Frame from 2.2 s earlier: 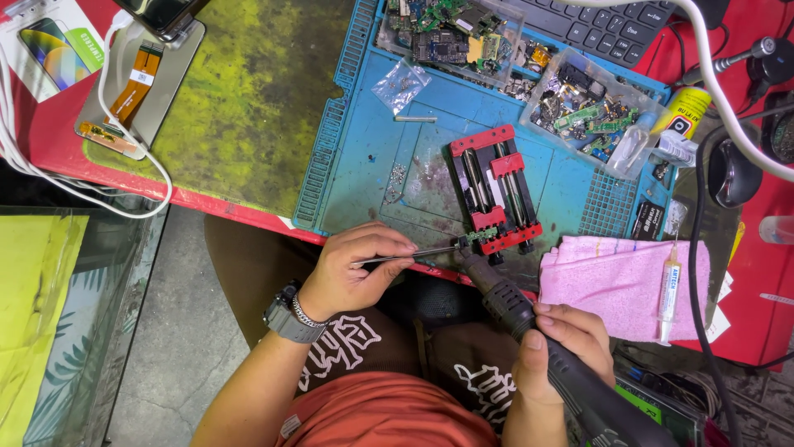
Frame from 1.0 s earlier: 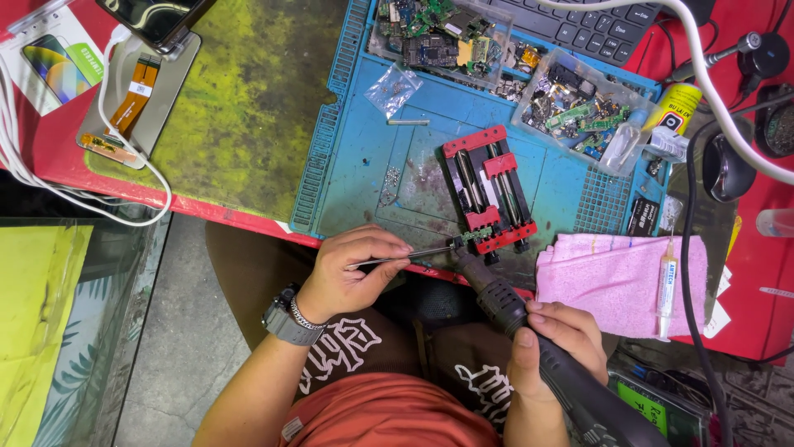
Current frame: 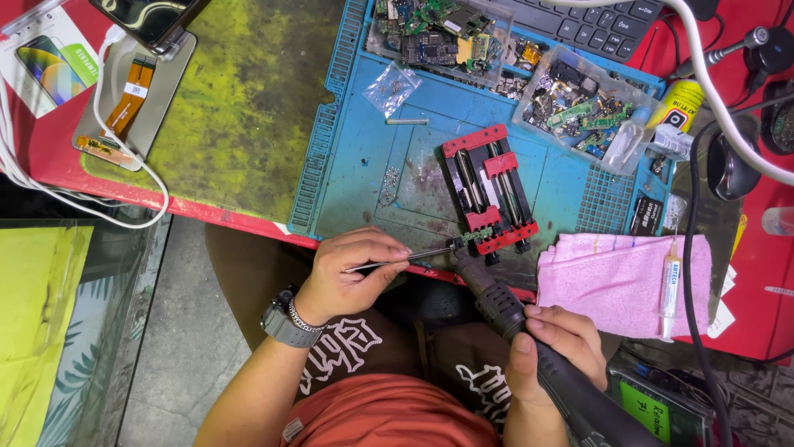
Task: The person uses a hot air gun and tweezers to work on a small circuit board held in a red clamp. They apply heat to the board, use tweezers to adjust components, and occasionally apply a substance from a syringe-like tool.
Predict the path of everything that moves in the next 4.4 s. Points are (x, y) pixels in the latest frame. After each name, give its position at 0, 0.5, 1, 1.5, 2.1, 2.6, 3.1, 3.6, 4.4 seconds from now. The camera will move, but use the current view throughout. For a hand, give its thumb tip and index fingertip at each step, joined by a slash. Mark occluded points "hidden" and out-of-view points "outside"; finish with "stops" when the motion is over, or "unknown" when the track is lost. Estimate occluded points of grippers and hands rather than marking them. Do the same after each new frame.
black hot air gun: (562, 377) (563, 377) (595, 375) (654, 362) (646, 347) (642, 338) (642, 333) stops
metal tweezers: (396, 260) (395, 259) (395, 259) (426, 244) (417, 241) (425, 244) stops
left hand: (405, 265)/(404, 260) (405, 264)/(405, 259) (403, 265)/(404, 258) (438, 248)/(439, 242) (425, 242)/(425, 238) (435, 244)/(437, 242) (435, 244)/(437, 244) (435, 245)/(437, 243) (436, 251)/(435, 244)
right hand: (524, 335)/(532, 325) (523, 333)/(531, 324) (557, 329)/(566, 323) (613, 314)/(612, 308) (594, 292)/(595, 295) (584, 282)/(589, 287) (585, 279)/(588, 284) (584, 280)/(587, 285) (590, 282)/(592, 279)

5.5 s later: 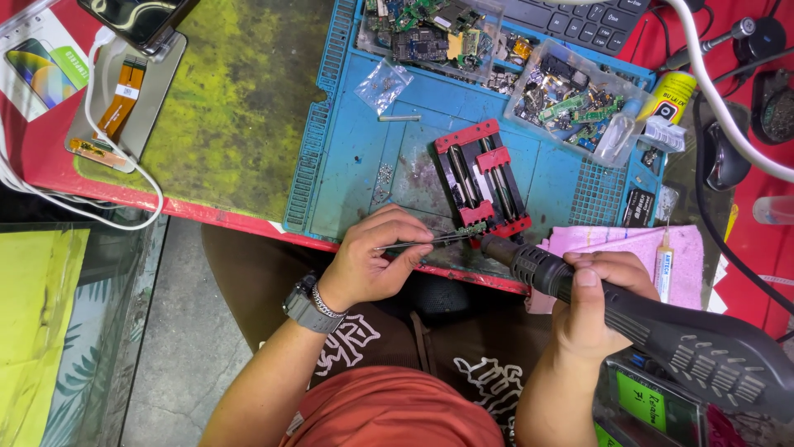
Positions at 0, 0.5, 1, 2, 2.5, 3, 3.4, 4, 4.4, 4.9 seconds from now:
black hot air gun: (635, 317) (635, 319) (645, 334) (638, 341) (581, 298) (540, 267) (627, 345) (613, 326) stops
metal tweezers: (419, 242) (420, 243) (405, 243) (339, 178) (327, 157) (373, 234) (407, 246) stops
left hand: (429, 246)/(430, 241) (430, 248)/(431, 242) (422, 244)/(422, 238) (344, 179)/(342, 173) (326, 154)/(323, 148) (387, 227)/(386, 222) (417, 250)/(415, 245) stops
right hand: (582, 273)/(586, 273) (582, 275)/(585, 274) (611, 294)/(611, 286) (629, 308)/(624, 314) unknown

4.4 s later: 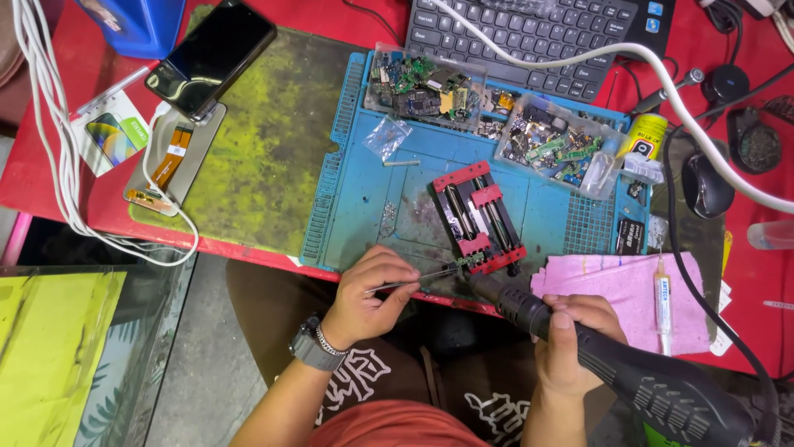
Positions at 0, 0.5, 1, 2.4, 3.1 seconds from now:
black hot air gun: (604, 356) (605, 352) (606, 355) (611, 362) (621, 370)
right hand: (558, 317)/(559, 313) (559, 315)/(561, 310) (558, 314)/(559, 311) (566, 318)/(569, 317) (579, 328)/(578, 324)

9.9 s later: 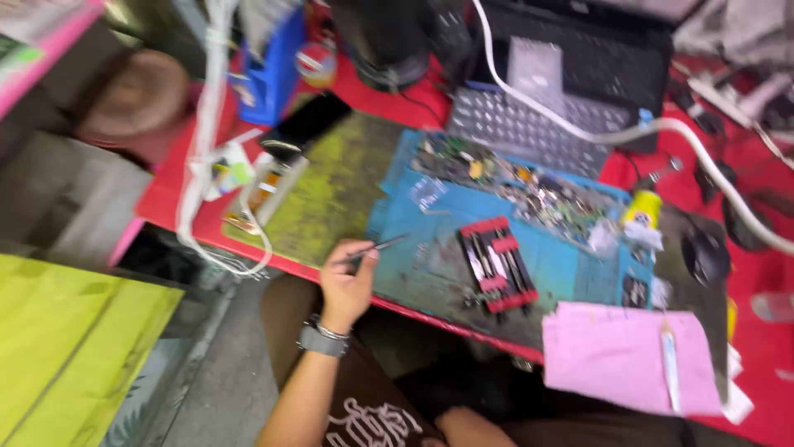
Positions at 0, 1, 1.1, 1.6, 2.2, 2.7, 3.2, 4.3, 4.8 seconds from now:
metal tweezers: (370, 250) (415, 292) (416, 291) (418, 294) (463, 325) (460, 322) (457, 317) (456, 298) (435, 165)
small green circuit board: (484, 298) (484, 298) (484, 298) (484, 298) (484, 298) (487, 295) (486, 291) (487, 260) hidden
left hand: (371, 247)/(371, 241) (419, 287)/(418, 286) (420, 286)/(418, 285) (422, 288)/(421, 287) (455, 343)/(455, 334) (454, 341)/(451, 343) (451, 336)/(449, 336) (449, 322)/(449, 316) (439, 174)/(443, 171)
right hand: (429, 435)/(444, 434) (496, 311)/(503, 309) (496, 310)/(501, 310) (494, 313)/(499, 314) (498, 321)/(501, 326) (499, 319)/(503, 321) (500, 316)/(507, 314) (513, 317)/(523, 303) (508, 313)/(516, 304)

